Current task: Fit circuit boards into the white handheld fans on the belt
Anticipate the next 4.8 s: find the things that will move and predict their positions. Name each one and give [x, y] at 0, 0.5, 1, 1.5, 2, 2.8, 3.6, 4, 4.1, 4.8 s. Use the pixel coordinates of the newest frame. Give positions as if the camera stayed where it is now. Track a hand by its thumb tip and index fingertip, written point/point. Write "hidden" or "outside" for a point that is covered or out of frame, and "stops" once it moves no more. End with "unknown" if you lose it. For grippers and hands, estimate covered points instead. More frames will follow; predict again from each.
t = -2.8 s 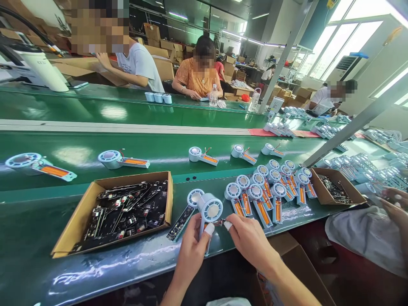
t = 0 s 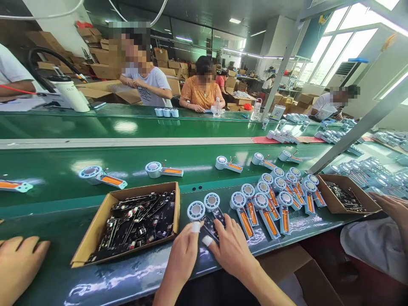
pale blue handheld fan: [215, 210] [207, 153] [214, 154] stops
black circuit board: [219, 218] [217, 185] [216, 158] stops
pale blue fan with circuit board: [201, 219] [194, 154] [215, 159] stops
pale blue handheld fan: [101, 177] [101, 177] [101, 177] [102, 173] [202, 203] [202, 217] [194, 229] [194, 228] [195, 228] [199, 224]
pale blue handheld fan: [161, 170] [161, 170] [162, 167] [130, 167] [218, 197] [224, 215] stops
black circuit board: hidden hidden hidden hidden hidden [156, 227] [178, 250] [181, 250] [181, 251] [186, 244]
left hand: [198, 223]/[207, 225] [190, 237]/[195, 227] [192, 235]/[202, 229] [87, 217]/[87, 205] [157, 213]/[167, 210] [147, 217]/[138, 223] [186, 246]/[188, 242] [193, 245]/[195, 245] [195, 243]/[196, 244] [192, 243]/[195, 243]
right hand: [210, 239]/[213, 223] [202, 169]/[207, 166] [173, 173]/[175, 169] [122, 170]/[129, 165] [210, 215]/[213, 213] [212, 223]/[206, 224] [198, 244]/[191, 245] [203, 242]/[190, 241] [203, 242]/[192, 243] [205, 240]/[194, 241]

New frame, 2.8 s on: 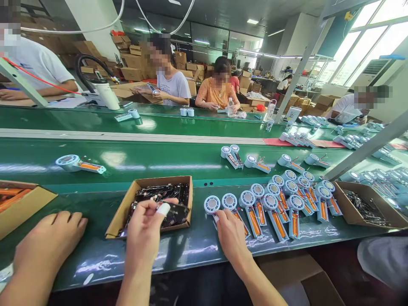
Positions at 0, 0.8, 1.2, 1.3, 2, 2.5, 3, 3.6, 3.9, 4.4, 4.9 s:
pale blue handheld fan: [214, 210] [207, 219] [206, 219] [207, 219] [211, 215] [214, 218] [213, 226] stops
black circuit board: [173, 213] [190, 238] [192, 239] [192, 240] [197, 233] [201, 236] [201, 234] [203, 238] [196, 238] [197, 237] [196, 242]
left hand: [166, 204]/[158, 208] [197, 235]/[198, 232] [203, 235]/[204, 236] [205, 234]/[205, 236] [202, 234]/[205, 234] [202, 237]/[205, 249] [197, 240]/[206, 234] [197, 244]/[207, 242] [196, 242]/[199, 230] [203, 240]/[205, 240] [200, 242]/[201, 232]
right hand: [221, 218]/[215, 218] [207, 235]/[201, 236] [212, 234]/[200, 231] [212, 235]/[202, 234] [214, 232]/[204, 232] [212, 232]/[209, 240] [212, 230]/[204, 229] [214, 234]/[206, 229] [216, 230]/[208, 230] [212, 235]/[202, 237] [213, 231]/[208, 235]

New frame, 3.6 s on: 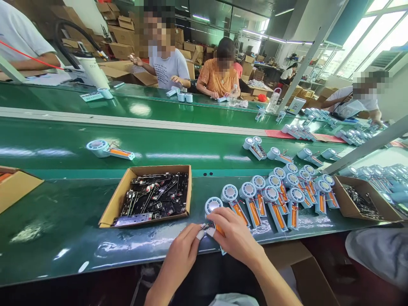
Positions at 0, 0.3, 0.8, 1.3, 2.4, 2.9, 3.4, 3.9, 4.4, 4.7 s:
black circuit board: [203, 228] [196, 227] [198, 227] [197, 231] [194, 236] [205, 230] [195, 237] [194, 236] [194, 241] [197, 236]
left hand: [198, 233]/[207, 231] [196, 231]/[200, 219] [204, 230]/[206, 229] [201, 232]/[202, 222] [199, 233]/[205, 223] [195, 242]/[211, 226] [196, 236]/[198, 220] [197, 236]/[198, 226] [197, 241]/[201, 230] [196, 240]/[204, 228]
right hand: [216, 224]/[207, 219] [218, 221]/[210, 221] [213, 225]/[203, 227] [214, 221]/[208, 225] [215, 224]/[206, 218] [215, 221]/[210, 220] [208, 225]/[206, 226] [207, 227]/[203, 227] [208, 228]/[205, 235] [209, 225]/[202, 227]

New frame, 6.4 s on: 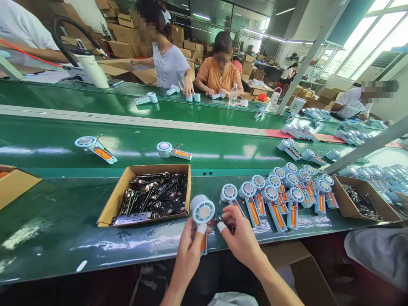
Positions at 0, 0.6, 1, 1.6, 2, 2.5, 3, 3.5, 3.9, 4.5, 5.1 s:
pale blue handheld fan: [211, 222] [212, 224] [213, 219] [212, 209] [211, 204] [208, 197] [204, 193] [204, 197] stops
pale blue handheld fan: [232, 200] [232, 200] [232, 200] [232, 200] [232, 200] [232, 200] [232, 200] [230, 199] [230, 221] [231, 223] [229, 218]
black circuit board: [226, 224] [215, 230] [221, 230] [218, 234] [213, 216] [213, 208] [209, 203] [208, 208] stops
black circuit board: hidden hidden hidden hidden hidden hidden [152, 185] [203, 215] [206, 226] [218, 237] [212, 231]
right hand: [220, 227]/[219, 217] [213, 228]/[224, 253] [218, 236]/[219, 240] [220, 241]/[213, 213] [218, 231]/[213, 206] [214, 217]/[212, 198] [205, 215]/[208, 197] [234, 208]/[230, 209] [235, 225]/[230, 222] [231, 229]/[229, 230] [232, 231]/[222, 231]

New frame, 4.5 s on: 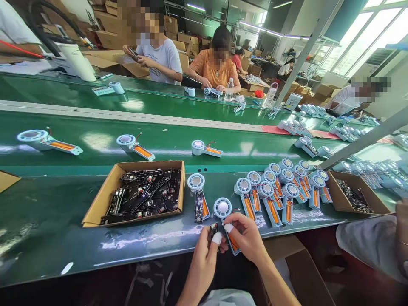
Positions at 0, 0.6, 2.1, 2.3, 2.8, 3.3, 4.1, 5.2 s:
left hand: [219, 234]/[220, 235] [218, 226]/[217, 230] [217, 231]/[218, 232] [218, 232]/[218, 231] [214, 232]/[218, 236] [212, 236]/[218, 231] [210, 231]/[217, 231] [209, 235]/[215, 232]
right hand: [226, 226]/[223, 227] [227, 228]/[217, 228] [224, 231]/[217, 232] [226, 231]/[219, 231] [224, 227]/[219, 234] [220, 225]/[217, 235] [228, 227]/[221, 220] [221, 228]/[213, 231]

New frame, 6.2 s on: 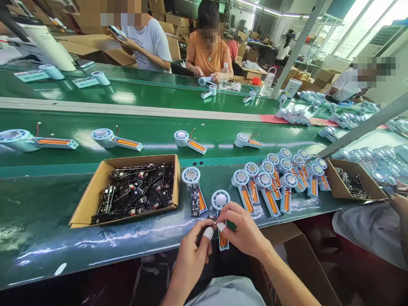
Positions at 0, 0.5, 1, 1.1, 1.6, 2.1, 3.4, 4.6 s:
black circuit board: [209, 224] [207, 228] [212, 226] [208, 227] [207, 227] [204, 225] [211, 223] [235, 244]
left hand: [214, 230]/[214, 225] [207, 231]/[210, 220] [207, 235]/[212, 220] [207, 233]/[213, 219] [210, 229]/[212, 221] [205, 228]/[208, 213] [207, 234]/[215, 220] [216, 228]/[219, 218]
right hand: [222, 224]/[215, 226] [224, 220]/[217, 225] [222, 221]/[217, 227] [221, 220]/[216, 224] [216, 221]/[212, 222] [238, 230]/[221, 223] [219, 221]/[212, 225] [225, 215]/[224, 225]

